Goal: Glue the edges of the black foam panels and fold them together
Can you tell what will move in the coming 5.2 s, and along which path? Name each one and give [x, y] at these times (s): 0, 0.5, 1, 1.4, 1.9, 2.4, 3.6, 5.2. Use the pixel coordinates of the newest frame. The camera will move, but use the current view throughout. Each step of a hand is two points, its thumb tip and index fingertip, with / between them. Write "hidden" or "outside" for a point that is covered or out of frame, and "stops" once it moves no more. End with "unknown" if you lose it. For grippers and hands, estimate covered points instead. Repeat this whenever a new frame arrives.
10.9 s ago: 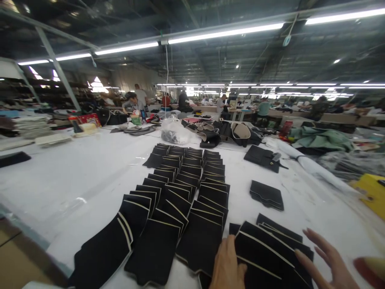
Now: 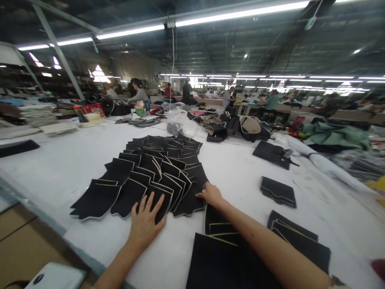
black foam panel with pale edge: [215, 263] [215, 263] [215, 263] [215, 263] [215, 263] [216, 278] outside hidden
right hand: [199, 193]/[205, 190] [191, 194]/[195, 193] [190, 187]/[194, 187] [196, 177]/[200, 177] [214, 191]/[215, 190] [240, 252]/[236, 239] outside unknown

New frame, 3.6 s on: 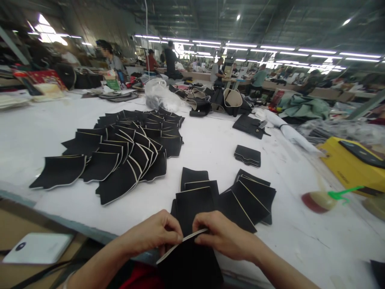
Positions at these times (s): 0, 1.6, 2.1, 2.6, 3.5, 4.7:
black foam panel with pale edge: [189, 262] hidden hidden [160, 287] outside outside

